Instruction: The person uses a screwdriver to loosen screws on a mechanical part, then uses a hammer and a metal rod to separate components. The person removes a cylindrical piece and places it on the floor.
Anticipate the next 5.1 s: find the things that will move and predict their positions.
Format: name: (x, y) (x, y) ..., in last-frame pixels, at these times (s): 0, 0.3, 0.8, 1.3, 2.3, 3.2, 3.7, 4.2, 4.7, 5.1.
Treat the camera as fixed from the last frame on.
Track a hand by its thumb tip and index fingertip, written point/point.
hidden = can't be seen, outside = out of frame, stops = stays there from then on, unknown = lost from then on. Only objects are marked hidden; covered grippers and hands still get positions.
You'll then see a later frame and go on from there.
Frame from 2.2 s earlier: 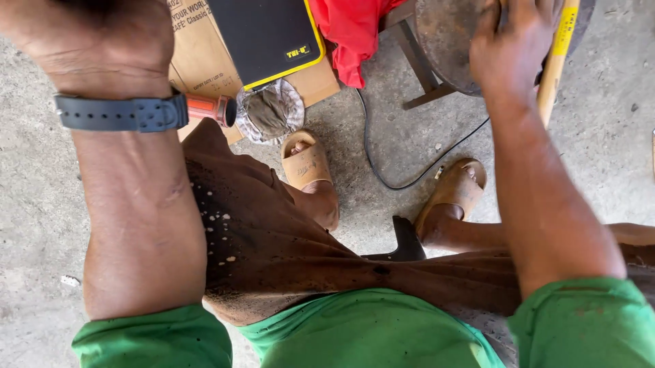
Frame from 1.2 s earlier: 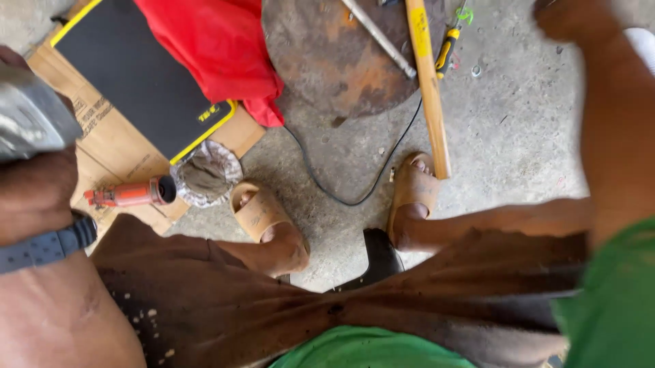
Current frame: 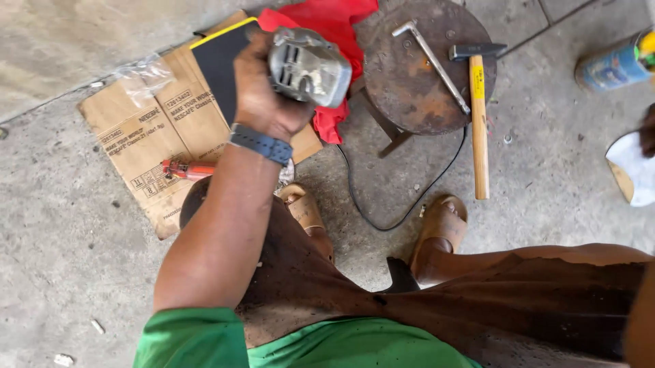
grinder armature with metal gear housing: (305, 67) (313, 82) (312, 78) (315, 78) (316, 81) (335, 89) (330, 83) (322, 75) (321, 76) (326, 77)
large yellow and black screwdriver: hidden (426, 177) (407, 178) (402, 176) (401, 177) (411, 193) (406, 185) (407, 171) (405, 167) (408, 175)
left hand: (273, 30)/(294, 39) (283, 45)/(293, 58) (287, 46)/(299, 44) (290, 50)/(302, 46) (294, 52)/(304, 52) (329, 69)/(325, 60) (319, 62)/(316, 54) (304, 53)/(302, 46) (306, 58)/(305, 54) (313, 59)/(312, 49)

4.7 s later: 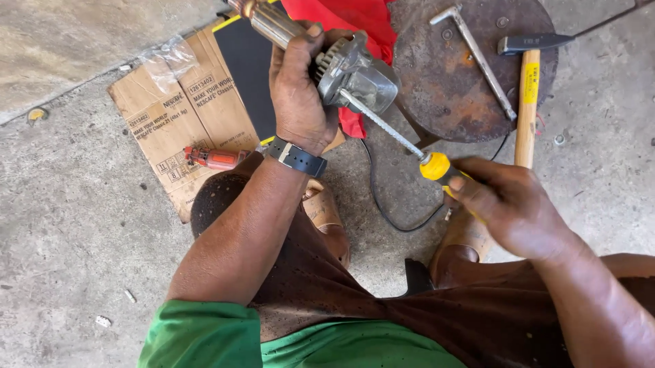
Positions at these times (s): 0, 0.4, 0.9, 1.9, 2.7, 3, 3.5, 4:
grinder armature with metal gear housing: (333, 59) (337, 61) (320, 53) (330, 53) (366, 50) (367, 51) (374, 54) (374, 56)
large yellow and black screwdriver: (430, 164) (432, 174) (436, 144) (463, 130) (507, 122) (498, 137) (499, 132) (502, 131)
left hand: (314, 39)/(314, 34) (320, 41)/(320, 28) (294, 29)/(295, 22) (318, 29)/(318, 26) (359, 22)/(359, 27) (363, 22)/(362, 26) (369, 28)/(362, 27) (370, 28)/(363, 26)
right hand: (451, 190)/(451, 172) (453, 200)/(453, 198) (450, 174)/(476, 150) (473, 149)/(489, 126) (486, 120)/(503, 98) (480, 129)/(475, 108) (468, 125)/(479, 117) (465, 122)/(480, 120)

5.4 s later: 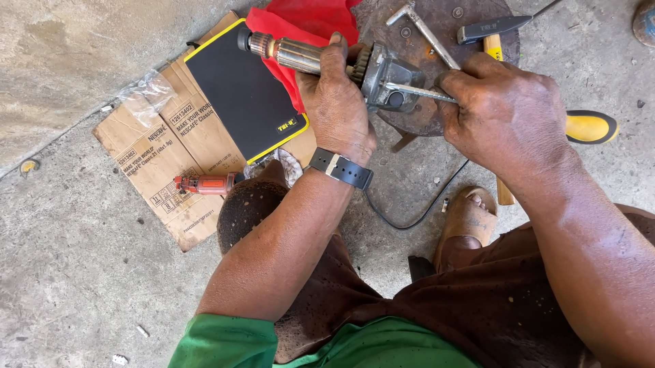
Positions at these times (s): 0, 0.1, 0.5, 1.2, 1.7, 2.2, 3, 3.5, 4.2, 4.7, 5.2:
grinder armature with metal gear housing: (346, 70) (344, 68) (334, 67) (381, 100) (351, 98) (451, 140) (316, 91) (286, 116) (322, 73) (348, 124) (365, 119)
large yellow and black screwdriver: (499, 108) (497, 110) (500, 113) (510, 118) (538, 112) (537, 148) (558, 124) (548, 110) (579, 145) (411, 189) (437, 195)
left hand: (332, 42)/(329, 47) (332, 41)/(329, 47) (329, 42)/(323, 48) (407, 94)/(407, 89) (377, 83)/(374, 80) (481, 110)/(467, 122) (328, 104)/(321, 75) (268, 79)/(286, 88) (289, 45)/(316, 57) (355, 131)/(358, 116) (347, 90)/(364, 89)
right hand: (441, 100)/(456, 92) (437, 102)/(460, 97) (441, 106)/(455, 101) (452, 110)/(474, 112) (468, 88)/(476, 77) (470, 122)/(478, 103) (548, 105)/(549, 99) (550, 68)/(537, 86) (584, 87)/(527, 119) (424, 146)/(376, 162) (407, 179)/(425, 124)

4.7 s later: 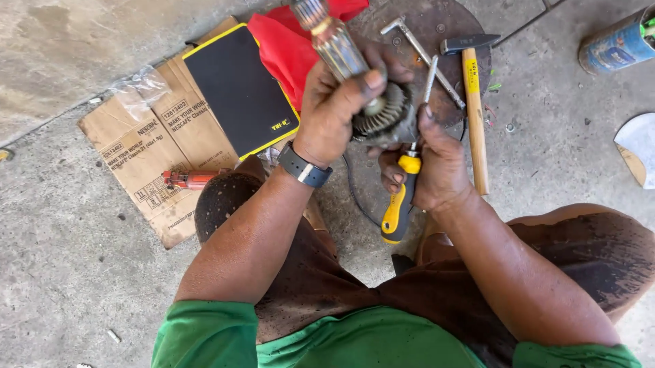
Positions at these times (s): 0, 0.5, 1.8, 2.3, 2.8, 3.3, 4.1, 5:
grinder armature with metal gear housing: (363, 87) (376, 85) (321, 78) (318, 77) stops
large yellow and black screwdriver: (411, 155) (435, 157) (393, 186) (392, 182) (392, 184) (392, 180) (401, 185) (401, 183)
left hand: (378, 80)/(379, 70) (366, 53)/(379, 57) (295, 28)/(320, 41) (291, 28)/(313, 40) (287, 30)/(311, 41) (289, 31)/(313, 41) (281, 29)/(306, 41) (287, 33)/(308, 44)
right hand: (424, 114)/(380, 133) (411, 141)/(424, 97) (393, 199)/(376, 167) (388, 197)/(375, 159) (394, 198)/(377, 169) (394, 194)/(379, 161) (404, 196)/(393, 171) (415, 188)/(392, 171)

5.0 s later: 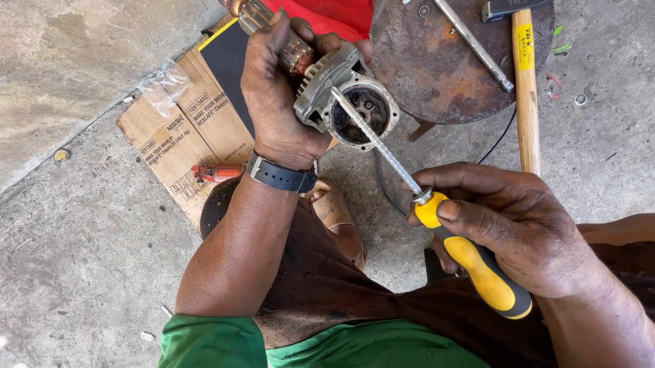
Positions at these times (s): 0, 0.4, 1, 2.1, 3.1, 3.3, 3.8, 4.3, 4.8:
grinder armature with metal gear housing: (319, 74) (318, 77) (312, 82) (378, 188) (328, 147) (312, 138) (287, 65) (284, 49) (271, 51)
large yellow and black screwdriver: (427, 201) (425, 191) (419, 192) (422, 310) (417, 233) (413, 223) (425, 126) (429, 113) (420, 108)
left hand: (281, 27)/(309, 38) (282, 23)/(325, 43) (276, 27)/(317, 47) (390, 164)/(394, 169) (329, 127)/(326, 128) (311, 111)/(311, 112) (269, 34)/(282, 39) (264, 18)/(289, 25) (248, 21)/(280, 28)
right hand: (443, 210)/(417, 185) (427, 214)/(418, 168) (424, 205)/(408, 168) (434, 349)/(407, 320) (415, 248)/(431, 227) (425, 255)/(425, 228) (445, 162)/(476, 137) (451, 142)/(467, 108) (442, 136)/(469, 107)

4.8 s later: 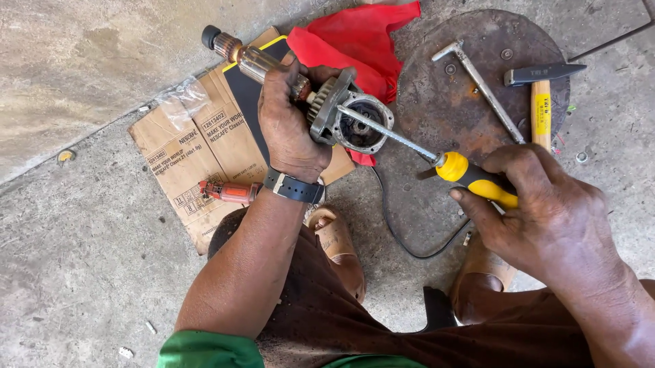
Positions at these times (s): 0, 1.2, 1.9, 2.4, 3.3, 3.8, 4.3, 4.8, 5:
grinder armature with metal gear housing: (309, 96) (314, 101) (324, 106) (355, 120) (371, 126) (370, 130) (368, 126) (375, 130) (376, 130)
large yellow and black screwdriver: (445, 163) (457, 161) (469, 169) (457, 144) (453, 145) (463, 139) (469, 141) (485, 145) (486, 138)
left hand: (292, 67)/(320, 76) (293, 66)/(329, 80) (307, 75)/(331, 88) (351, 90)/(356, 98) (375, 104)/(381, 113) (380, 108)/(385, 113) (384, 106)/(387, 110) (397, 118)/(404, 117) (400, 119)/(406, 116)
right hand: (465, 192)/(494, 169) (466, 180)/(486, 150) (460, 182)/(484, 147) (427, 153)/(438, 143) (430, 150)/(440, 157) (425, 155)/(437, 157) (429, 154)/(436, 149) (437, 157)/(444, 154) (432, 162)/(446, 153)

